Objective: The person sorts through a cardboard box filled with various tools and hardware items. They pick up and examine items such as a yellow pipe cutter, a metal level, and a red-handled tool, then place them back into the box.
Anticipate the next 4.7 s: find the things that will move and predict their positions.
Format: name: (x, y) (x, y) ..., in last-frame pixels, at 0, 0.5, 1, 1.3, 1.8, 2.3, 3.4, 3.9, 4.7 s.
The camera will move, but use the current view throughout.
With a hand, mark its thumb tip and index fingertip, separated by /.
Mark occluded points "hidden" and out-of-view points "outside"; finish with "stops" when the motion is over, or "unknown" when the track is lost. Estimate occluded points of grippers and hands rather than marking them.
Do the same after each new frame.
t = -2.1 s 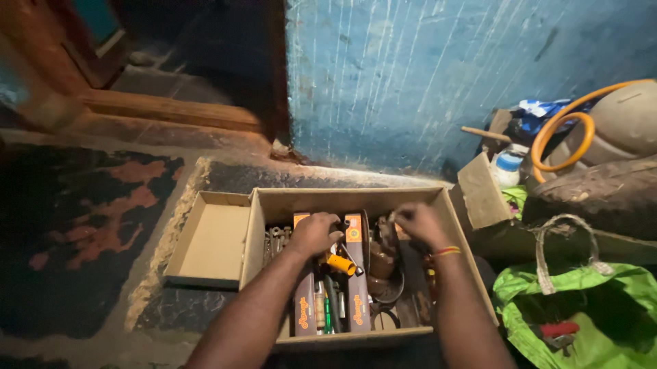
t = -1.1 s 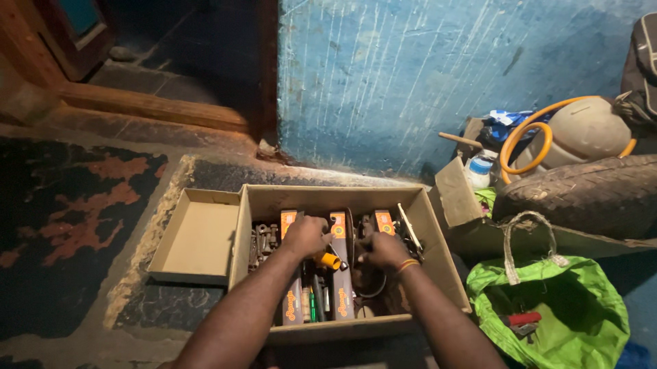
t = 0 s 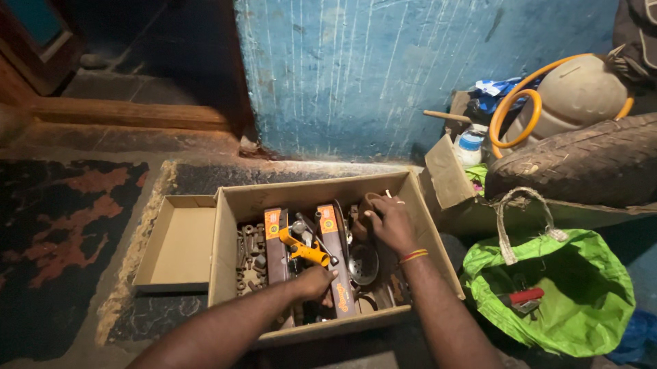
yellow pipe cutter: (308, 252) (308, 252) (321, 257) (320, 257) (291, 236) stops
rusty round metal cup: (368, 211) (366, 212) (366, 211) (359, 217) (352, 223) (350, 224) (353, 237) (354, 246) (367, 300)
left hand: (338, 270)/(333, 294) (339, 270)/(327, 287) (340, 238)/(332, 247) (334, 239)/(330, 239) (333, 260)/(330, 242) (323, 286)/(334, 241) (325, 289)/(337, 240) (326, 289)/(336, 241) (327, 288)/(335, 247)
right hand: (369, 212)/(369, 200) (365, 219)/(364, 207) (369, 209)/(369, 198) (362, 216)/(358, 204) (360, 222)/(350, 213) (357, 222)/(352, 215) (354, 257)/(352, 225) (361, 267)/(354, 242) (364, 283)/(356, 275)

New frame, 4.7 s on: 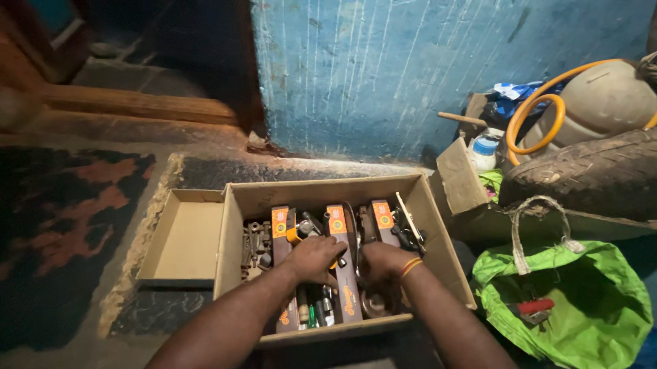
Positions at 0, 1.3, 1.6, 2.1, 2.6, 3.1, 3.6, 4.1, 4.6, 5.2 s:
red-handled tool: (535, 306) (535, 306) (535, 306) (545, 303) (553, 300) (550, 319) (437, 250) (423, 236) (432, 210) (410, 208)
yellow pipe cutter: (297, 237) (319, 253) stops
left hand: (335, 288)/(344, 246) (319, 223)/(314, 218) (319, 225)/(312, 217) (316, 219)/(309, 213) (317, 222)/(312, 215) (317, 221)/(313, 214) (317, 220)/(312, 213) (314, 217)/(309, 212) (314, 219)/(309, 214) (313, 212)/(310, 207)
right hand: (373, 284)/(364, 274) (377, 225)/(378, 218) (399, 206)/(399, 200) (529, 297)/(528, 295) (498, 290)/(509, 289) (515, 272)/(518, 262) (449, 232)/(430, 216) (431, 234)/(425, 213) (437, 213)/(440, 203) (423, 187)/(423, 180)

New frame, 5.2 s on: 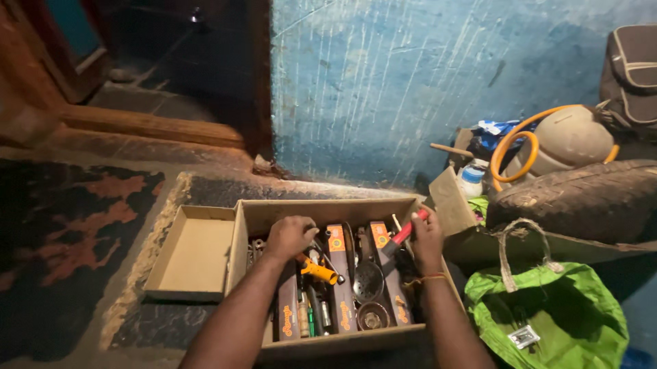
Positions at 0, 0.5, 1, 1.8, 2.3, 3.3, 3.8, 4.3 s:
red-handled tool: (406, 231) (376, 230) (420, 223) (410, 223) (407, 229) (411, 238) stops
right hand: (417, 211)/(417, 205) (382, 223)/(391, 207) (433, 211)/(441, 199) (417, 224)/(421, 216) (408, 228)/(413, 226) (370, 248)/(366, 232) (360, 248)/(358, 239) (362, 248)/(359, 246)

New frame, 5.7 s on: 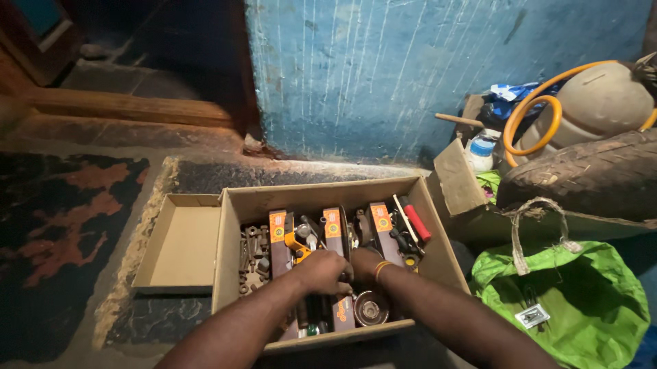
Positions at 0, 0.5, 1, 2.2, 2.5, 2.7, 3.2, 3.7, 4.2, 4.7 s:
left hand: (346, 292)/(348, 279) (350, 290)/(349, 274) (359, 299)/(360, 283) (354, 302)/(356, 285) stops
right hand: (349, 279)/(354, 272) (370, 234)/(375, 221) (358, 236)/(354, 232) (367, 237)/(367, 238) (357, 247)/(355, 238) (352, 249)/(349, 242) (352, 245)/(356, 242) (367, 229)/(370, 224) (353, 244)/(357, 231) (348, 250)/(346, 245)

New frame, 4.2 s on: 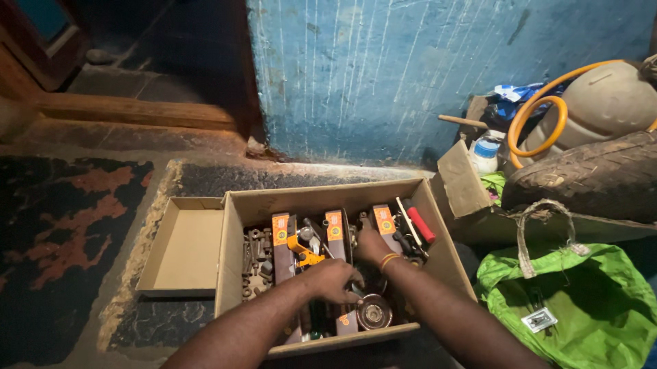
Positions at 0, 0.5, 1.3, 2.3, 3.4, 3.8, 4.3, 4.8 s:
small shiny metal fitting: hidden hidden hidden (383, 220) (371, 231) (371, 237) (369, 247) hidden
left hand: (357, 304)/(358, 288) (358, 305)/(358, 289) (357, 304)/(359, 286) (358, 298)/(364, 291) (365, 330)/(387, 289) (365, 331)/(388, 290) (364, 331)/(382, 288) (360, 296)/(362, 285)
right hand: (357, 247)/(360, 234) (352, 253)/(350, 248) (353, 250)/(356, 250) (379, 206)/(380, 210) (367, 240)/(371, 233) (368, 247)/(370, 239) (372, 256)/(369, 250) (388, 259)/(379, 249)

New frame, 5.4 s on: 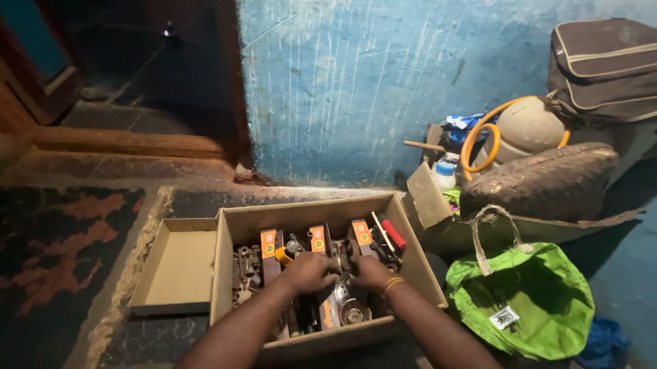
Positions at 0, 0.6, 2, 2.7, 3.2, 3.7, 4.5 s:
thin metal ring clamp: (343, 256) (340, 259) (340, 256) (342, 253) (345, 230) (328, 219) (331, 223)
left hand: (335, 279)/(334, 270) (338, 276)/(338, 269) (335, 268)/(336, 256) (340, 263)/(340, 253) (336, 243)/(334, 229) (316, 228)/(314, 223) (319, 231)/(317, 225)
right hand: (351, 280)/(352, 268) (348, 276)/(343, 263) (355, 242)/(360, 238) (359, 232)/(363, 228) (355, 220)/(352, 218) (338, 257)/(333, 242) (349, 238)/(343, 224)

